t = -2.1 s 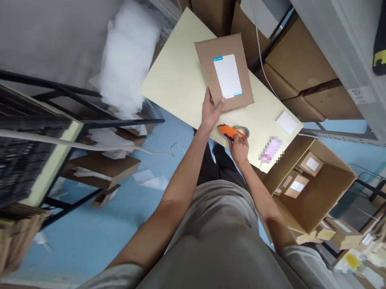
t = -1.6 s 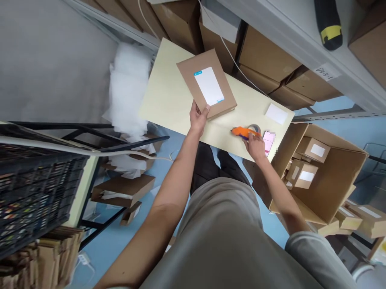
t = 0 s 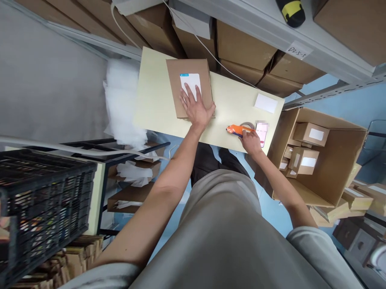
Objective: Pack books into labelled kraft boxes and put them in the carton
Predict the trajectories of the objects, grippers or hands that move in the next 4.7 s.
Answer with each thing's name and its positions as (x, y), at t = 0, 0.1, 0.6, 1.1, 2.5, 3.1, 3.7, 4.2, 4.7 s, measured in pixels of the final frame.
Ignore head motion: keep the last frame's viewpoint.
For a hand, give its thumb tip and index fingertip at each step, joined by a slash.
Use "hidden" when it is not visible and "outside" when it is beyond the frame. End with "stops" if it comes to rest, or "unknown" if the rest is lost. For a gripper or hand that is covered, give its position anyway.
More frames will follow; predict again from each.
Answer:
labelled kraft box: (190, 88) (192, 90) (192, 113) (190, 115) (174, 98) (192, 98) (194, 103) (190, 105) (190, 106)
orange and blue tape dispenser: (241, 129) (240, 125) (215, 139) (221, 140) (222, 126) (228, 136) (230, 123) (219, 132) (230, 130)
left hand: (215, 103)/(199, 85) (214, 105)/(198, 89) (201, 136)/(199, 117) (222, 105)/(208, 91) (208, 109)/(206, 95) (217, 125)/(220, 118) (217, 128)/(218, 123) (205, 127)/(203, 113) (206, 126)/(206, 114)
right hand: (240, 138)/(244, 133) (238, 132)/(242, 126) (222, 142)/(219, 138) (223, 146)/(221, 142) (222, 134)/(225, 127) (229, 144)/(232, 137) (233, 129)/(233, 125) (225, 136)/(220, 131) (233, 136)/(234, 131)

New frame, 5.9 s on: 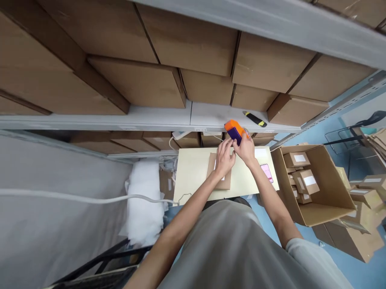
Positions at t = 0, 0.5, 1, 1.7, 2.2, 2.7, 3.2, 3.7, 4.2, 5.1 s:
labelled kraft box: (220, 172) (220, 172) (221, 170) (224, 169) (224, 169) (225, 170) (240, 165) (237, 171) (237, 171) (235, 168)
orange and blue tape dispenser: (235, 132) (226, 113) stops
left hand: (232, 152)/(234, 140) (225, 139)/(227, 130) (222, 178)/(215, 171) (231, 177)/(226, 171) (231, 178)/(226, 171) (234, 155)/(230, 148) (226, 159)/(222, 159) (230, 170)/(219, 171) (224, 170)/(219, 168) (223, 181)/(219, 176)
right hand: (236, 139)/(240, 134) (231, 119)/(230, 114) (242, 167)/(241, 163) (238, 179)/(233, 181) (235, 173)/(232, 174) (241, 180)/(235, 185) (255, 171)/(249, 169) (244, 168)/(251, 167) (249, 168)/(252, 165) (246, 180)/(248, 175)

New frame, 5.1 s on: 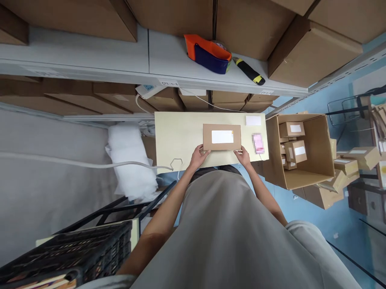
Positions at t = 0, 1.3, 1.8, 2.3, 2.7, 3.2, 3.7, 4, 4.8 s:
white adhesive label: (253, 120) (253, 120) (253, 120) (253, 118) (257, 117) (255, 117) (247, 116) (241, 118) (242, 118)
left hand: (209, 150)/(205, 145) (247, 128)/(248, 127) (245, 129)/(242, 125) (245, 122)/(246, 124) (251, 122)/(251, 123) (247, 122)/(246, 123) unknown
right hand: (234, 150)/(237, 146) (259, 124)/(258, 125) (256, 124)/(255, 124) (258, 120)/(257, 123) (260, 118)/(259, 118) (258, 118)/(258, 121) (250, 114)/(247, 120) (242, 116)/(243, 119) (242, 114)/(244, 119)

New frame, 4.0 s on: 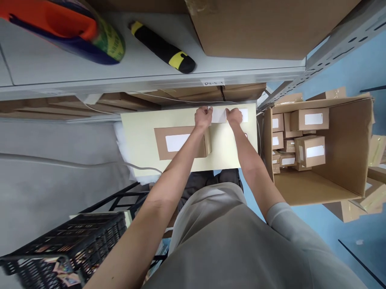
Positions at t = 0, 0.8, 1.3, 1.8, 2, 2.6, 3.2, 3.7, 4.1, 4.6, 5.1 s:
white adhesive label: (218, 115) (217, 116) (193, 134) (163, 166) (136, 176) (36, 229) (56, 228) (81, 223) (82, 222) (60, 236) (22, 234)
left hand: (211, 108)/(211, 111) (206, 112)/(208, 115) (177, 132)/(180, 137) (155, 155)/(160, 154) (142, 172)/(142, 157) (76, 225)/(92, 201) (80, 225)/(106, 199) (104, 218)/(127, 193) (104, 212)/(131, 194) (72, 213)/(116, 195) (47, 230)/(88, 205)
right hand: (226, 109)/(228, 113) (224, 107)/(229, 112) (222, 110)/(224, 120) (182, 166)/(196, 166) (160, 176)/(180, 173) (76, 229)/(108, 205) (88, 221)/(115, 207) (107, 214)/(125, 208) (104, 213)/(125, 203) (82, 211)/(105, 204) (72, 214)/(90, 209)

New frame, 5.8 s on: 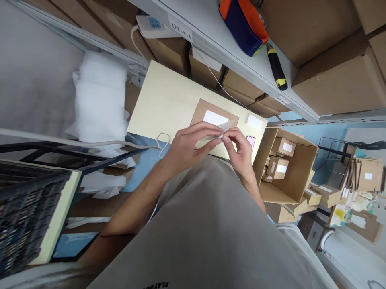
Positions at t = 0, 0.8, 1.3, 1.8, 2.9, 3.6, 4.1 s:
white adhesive label: (224, 128) (212, 135) (127, 116) (64, 108) (222, 130) (228, 138) (224, 136)
label backing paper: hidden (221, 129) (212, 104) hidden hidden hidden hidden
left hand: (223, 140)/(224, 138) (209, 131)/(206, 134) (106, 121)/(118, 130) (53, 113)/(65, 121) (213, 141)/(216, 138) (214, 151)/(221, 151) (206, 149)/(216, 150)
right hand: (223, 137)/(219, 140) (216, 139)/(215, 143) (214, 109)/(217, 113) unknown

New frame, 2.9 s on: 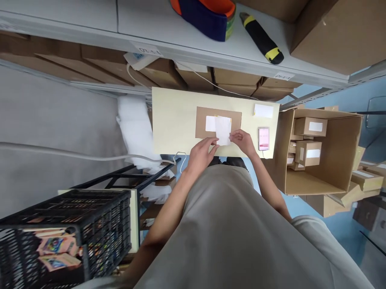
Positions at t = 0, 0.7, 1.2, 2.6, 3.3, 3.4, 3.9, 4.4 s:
white adhesive label: (223, 131) (232, 138) (227, 137) (223, 140) (225, 134) (225, 133) (221, 130) (220, 128)
left hand: (217, 145)/(219, 141) (220, 155)/(228, 153) (212, 155)/(222, 153) (217, 141)/(220, 138) (212, 133)/(210, 134) (208, 132)/(206, 133) (208, 132)/(205, 134) (205, 129)/(203, 131)
right hand: (226, 137)/(231, 137) (237, 126)/(235, 127) (232, 125)/(230, 124) (229, 139)/(227, 141) (241, 132)/(240, 133) (239, 135)/(240, 137) (237, 131)/(237, 132) (233, 130)/(234, 134)

